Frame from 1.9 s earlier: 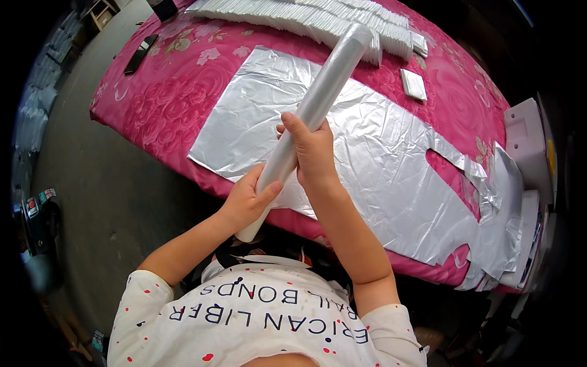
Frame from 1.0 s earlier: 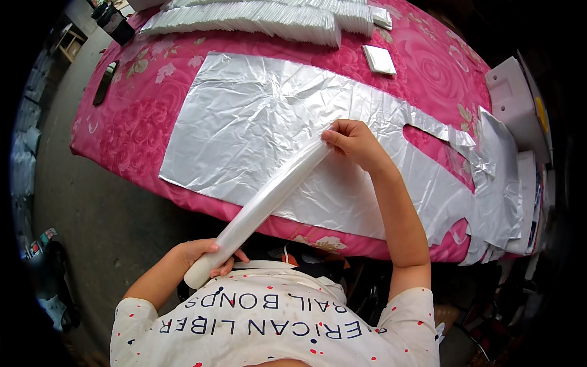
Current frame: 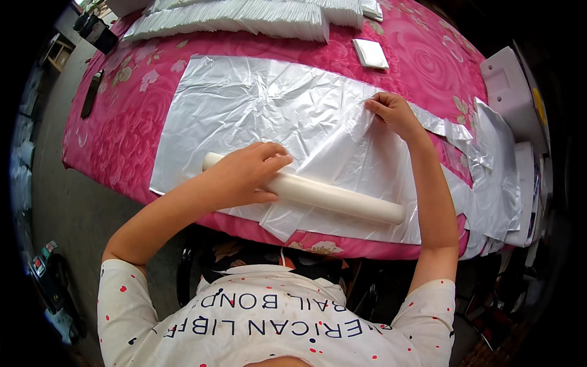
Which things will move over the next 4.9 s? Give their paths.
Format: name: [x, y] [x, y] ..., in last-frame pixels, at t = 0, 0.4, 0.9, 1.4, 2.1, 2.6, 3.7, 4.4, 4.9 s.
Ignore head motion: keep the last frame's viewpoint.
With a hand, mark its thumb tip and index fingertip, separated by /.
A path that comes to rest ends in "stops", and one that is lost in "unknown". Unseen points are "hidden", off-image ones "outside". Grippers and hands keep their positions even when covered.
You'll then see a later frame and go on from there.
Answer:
cream plastic tube: [303, 191] [308, 192] [326, 179] [345, 177] [386, 154] [381, 130] [332, 108] stops
thin white plastic apron: [327, 163] [330, 161] [322, 159] [321, 182] [313, 165] [320, 168] [317, 186] [321, 208] [324, 160]
left hand: [277, 203]/[285, 176] [292, 263]/[316, 222] [302, 268]/[320, 225] [296, 251]/[319, 220] [321, 210]/[319, 165] [312, 258]/[333, 217] [299, 263]/[320, 254] [301, 225]/[316, 199] [322, 222]/[320, 174]
right hand: [366, 102]/[367, 109] [366, 93]/[366, 96] [346, 196]/[345, 170] [366, 195]/[368, 168] [399, 179]/[405, 155] [385, 149]/[388, 126] [340, 202]/[317, 185] [333, 214]/[324, 200] [331, 176]/[334, 186]

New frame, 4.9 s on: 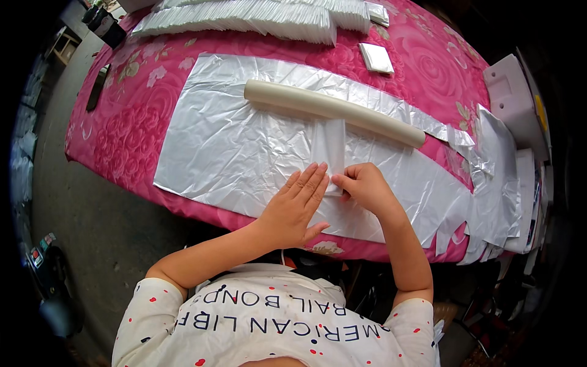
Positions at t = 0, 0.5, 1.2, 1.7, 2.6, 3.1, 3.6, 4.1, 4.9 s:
thin white plastic apron: [328, 161] [328, 160] [329, 179] [324, 177] [327, 173] [326, 173] [305, 167] [251, 230] [382, 57]
left hand: [324, 223]/[324, 174] [320, 215]/[323, 175] [307, 208]/[324, 191] [309, 201]/[306, 165] [335, 207]/[324, 157] [334, 214]/[322, 154] [235, 245]/[246, 245] [244, 244]/[246, 228] [256, 227]/[264, 204]
right hand: [334, 177]/[337, 187] [338, 191]/[344, 164] [344, 190]/[333, 179] [337, 189]/[337, 186] [332, 173]/[338, 186] [344, 193]/[354, 184] [268, 187]/[277, 149] [270, 222]/[273, 216] [374, 119]/[379, 102]

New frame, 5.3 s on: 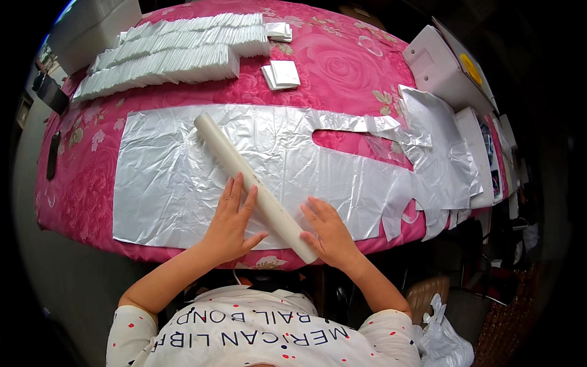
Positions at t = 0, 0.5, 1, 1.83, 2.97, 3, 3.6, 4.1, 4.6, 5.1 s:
cream plastic tube: [254, 190] [293, 192] [302, 196] [309, 204] [304, 206] stops
thin white plastic apron: [271, 172] [298, 173] [309, 177] [287, 179] [267, 173] [266, 172] [264, 170] [265, 171] [255, 169] [244, 166]
left hand: [262, 234]/[256, 188] [294, 234]/[301, 189] [309, 242]/[315, 203] [318, 222]/[318, 206] [288, 213]/[290, 180] [288, 213]/[290, 180] [287, 213]/[287, 180] [289, 214]/[290, 181] [291, 211]/[293, 180] [288, 193]/[290, 160]
right hand: [304, 234]/[309, 205] [430, 201]/[439, 189] [366, 205]/[377, 183] [315, 245]/[319, 231] [302, 268]/[314, 266] [302, 255]/[314, 255] [343, 115]/[338, 110] [437, 124]/[432, 116] [162, 187]/[160, 173] [259, 206]/[251, 183]

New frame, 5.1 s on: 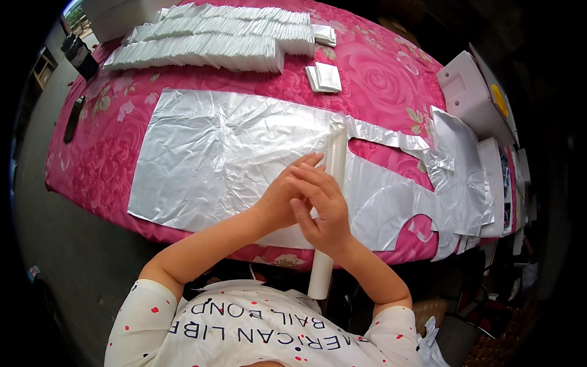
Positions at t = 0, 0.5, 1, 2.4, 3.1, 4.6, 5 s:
cream plastic tube: [330, 209] [327, 209] [245, 183] [225, 161] [238, 177] [229, 235] [202, 267]
thin white plastic apron: [280, 161] [283, 172] [247, 171] [227, 137] [247, 148] [245, 215] [339, 169]
left hand: [317, 193]/[324, 162] [315, 125]/[319, 130] [163, 158]/[174, 141] [210, 242]/[223, 222] [234, 249]/[238, 227] [213, 279]/[209, 270] [173, 299]/[179, 288]
right hand: [290, 202]/[287, 179] [328, 234]/[330, 208] [205, 288]/[186, 268] [202, 147]/[211, 129] [222, 158]/[231, 142] [290, 160]/[293, 166] [387, 134]/[387, 139]

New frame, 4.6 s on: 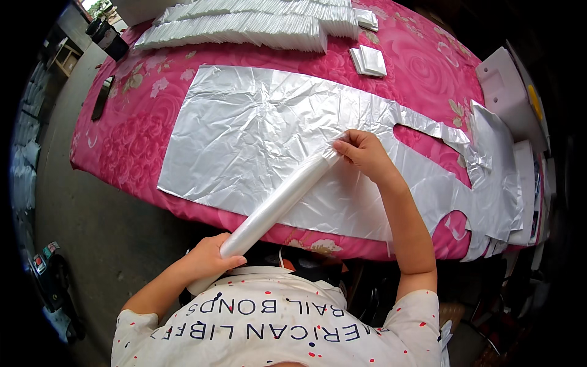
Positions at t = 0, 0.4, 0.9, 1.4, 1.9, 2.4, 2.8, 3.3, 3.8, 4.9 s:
cream plastic tube: [264, 217] [232, 248] [299, 181] [315, 175] [309, 185] [329, 151] [361, 114] stops
thin white plastic apron: [284, 196] [380, 157] [327, 167] [330, 159] [327, 159] [324, 172] [322, 179] stops
left hand: [243, 261]/[240, 251] [198, 279]/[206, 268] [278, 195]/[290, 171] [296, 249]/[319, 209] [311, 269]/[328, 224] [310, 268]/[327, 224] [286, 248]/[306, 225] [285, 244]/[301, 227] [290, 247]/[303, 226] [297, 234]/[304, 224]
right hand: [335, 142]/[338, 149] [430, 125]/[429, 130] [373, 108]/[372, 111] [359, 102]/[360, 103] [330, 199]/[330, 172] [350, 166]/[344, 140] [349, 178]/[346, 154] [307, 241]/[307, 227] [311, 241]/[311, 234] [312, 241]/[315, 231]

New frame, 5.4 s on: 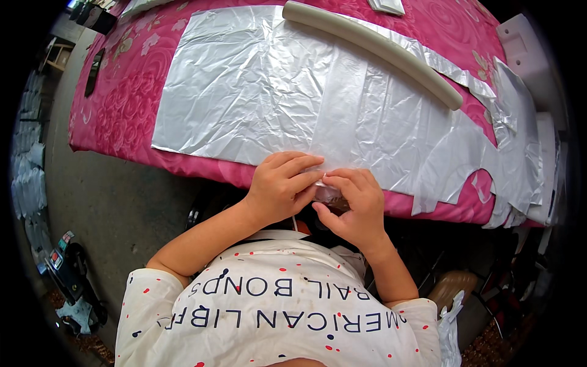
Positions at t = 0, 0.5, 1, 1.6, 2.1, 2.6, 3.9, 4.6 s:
thin white plastic apron: [338, 124] [339, 124] [339, 124] [336, 126] [336, 124] [339, 135] [349, 103] [350, 96]
left hand: [309, 183]/[319, 174] [314, 189]/[320, 174] [310, 182]/[320, 173] [297, 198]/[307, 191] [303, 193]/[307, 189] [309, 202]/[326, 170] [350, 155]/[343, 102] [325, 123]/[343, 94]
right hand: [324, 199]/[330, 182] [329, 184]/[334, 180] [329, 186]/[333, 184] [326, 199]/[325, 190] [350, 194]/[333, 176] [344, 163]/[336, 146] [355, 111]/[358, 127] [366, 119]/[355, 95]

